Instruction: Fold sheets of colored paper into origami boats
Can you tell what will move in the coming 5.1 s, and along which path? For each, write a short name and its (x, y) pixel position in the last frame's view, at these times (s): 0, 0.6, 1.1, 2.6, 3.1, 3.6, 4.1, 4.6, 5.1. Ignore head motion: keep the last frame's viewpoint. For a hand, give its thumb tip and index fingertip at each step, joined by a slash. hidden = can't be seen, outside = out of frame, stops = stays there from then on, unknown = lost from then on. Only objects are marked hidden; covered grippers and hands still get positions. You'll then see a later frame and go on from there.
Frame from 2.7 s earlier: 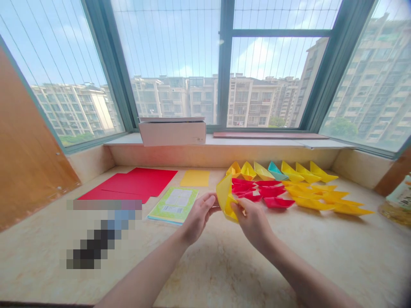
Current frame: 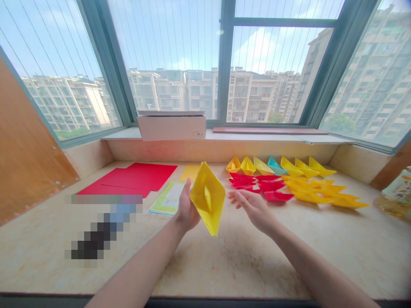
yellow paper boat: (207, 197) (219, 204) (222, 200) (231, 194) (226, 210) (221, 215) (219, 212) (218, 190) (225, 193)
left hand: (193, 179)/(211, 185) (212, 188)/(224, 191) (211, 187)/(224, 189) (223, 196)/(224, 191) (228, 205)/(226, 209) (217, 199)/(212, 215) (216, 201)/(214, 211) (201, 185)/(209, 198) (216, 192)/(216, 216)
right hand: (236, 194)/(228, 196) (230, 203)/(224, 209) (231, 204)/(226, 206) (234, 196)/(232, 190) (227, 203)/(223, 208) (221, 210)/(228, 223) (223, 210)/(228, 220) (242, 191)/(233, 185) (242, 189)/(236, 209)

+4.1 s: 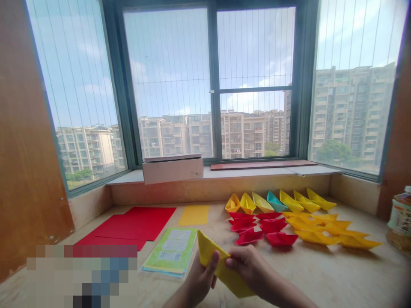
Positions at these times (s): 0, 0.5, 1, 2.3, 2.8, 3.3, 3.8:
yellow paper boat: (220, 264) (217, 236) (224, 239) (226, 255) (232, 251) (239, 241) (235, 244)
left hand: (215, 250)/(215, 264) (200, 230)/(209, 246) (215, 239)/(217, 270) (222, 241)/(219, 233) (229, 249)/(224, 231) (230, 247)/(234, 240) (231, 248)/(233, 241)
right hand: (224, 262)/(231, 275) (239, 236)/(232, 229) (240, 233)/(239, 260) (223, 267)/(225, 260) (231, 257)/(236, 265) (237, 243)/(236, 252) (232, 243)/(232, 249)

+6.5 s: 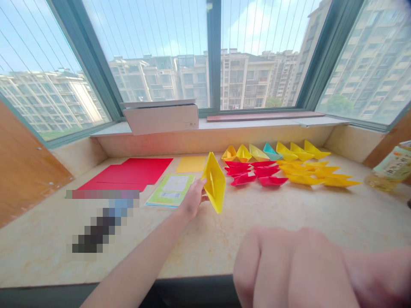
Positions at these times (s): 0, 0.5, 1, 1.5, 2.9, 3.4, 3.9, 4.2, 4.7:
yellow paper boat: (214, 181) (214, 181) (216, 180) (199, 171) (208, 147) (213, 151) (216, 150) stops
left hand: (208, 180)/(213, 181) (212, 181)/(216, 179) (211, 181)/(215, 179) (200, 176)/(202, 175) (212, 154)/(210, 153) (214, 159)/(212, 161) (216, 159)/(216, 158) (216, 161)/(215, 154) (221, 159)/(225, 157)

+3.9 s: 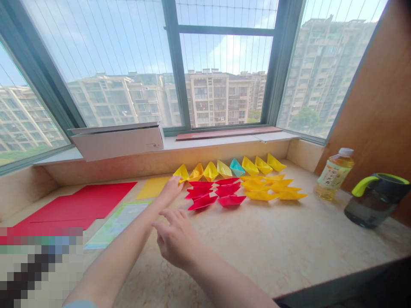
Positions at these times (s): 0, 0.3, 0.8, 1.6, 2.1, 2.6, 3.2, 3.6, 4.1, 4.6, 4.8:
left hand: (183, 182)/(184, 180) (183, 184)/(182, 177) (186, 182)/(192, 179) (191, 182)/(190, 183) (193, 182)/(193, 182) (182, 186)/(184, 177) (177, 185)/(176, 182) (176, 185)/(175, 185) (181, 184)/(182, 185) (182, 184)/(183, 181) (181, 186)/(182, 180)
right hand: (160, 233)/(152, 225) (160, 234)/(152, 226) (162, 231)/(153, 217) (160, 234)/(151, 213) (159, 235)/(151, 216) (159, 234)/(152, 214) (159, 235)/(151, 217) stops

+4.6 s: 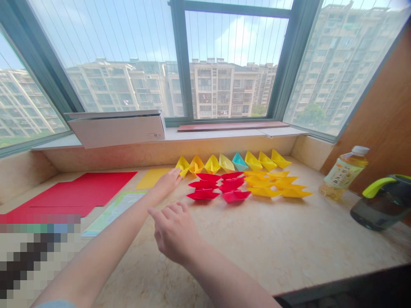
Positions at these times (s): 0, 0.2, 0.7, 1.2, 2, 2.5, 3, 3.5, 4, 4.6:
red paper sheet: (92, 188) (92, 188) (92, 188) (92, 188) (69, 197) (81, 193) (81, 193) (118, 175) (129, 194) (152, 193)
left hand: (182, 176)/(184, 174) (181, 178)/(182, 172) (172, 182)/(175, 175) (153, 198)/(157, 196) (120, 199)/(119, 201) (114, 201)/(111, 203) (116, 195)/(112, 200) (108, 180)/(109, 180) (142, 227)/(145, 225) (128, 184)/(110, 168)
right hand: (157, 227)/(150, 211) (157, 228)/(149, 212) (164, 218)/(156, 206) (174, 207)/(168, 201) (174, 212)/(168, 211) (173, 213)/(166, 213) (173, 213)/(166, 213) (172, 208)/(168, 203) (188, 188)/(172, 184) (185, 190)/(184, 182)

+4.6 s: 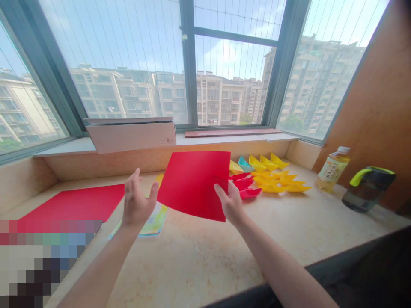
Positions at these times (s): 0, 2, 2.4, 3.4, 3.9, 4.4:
red paper sheet: (196, 184) (154, 163) (154, 164) (162, 166) (167, 167) (180, 186)
left hand: (157, 183)/(140, 168) (122, 182)/(125, 191) (123, 182)/(126, 191) unknown
right hand: (216, 184)/(212, 178) (214, 201)/(213, 193) (220, 199)/(217, 195) (209, 199)/(202, 194) (222, 178)/(213, 176) (220, 179)/(211, 177)

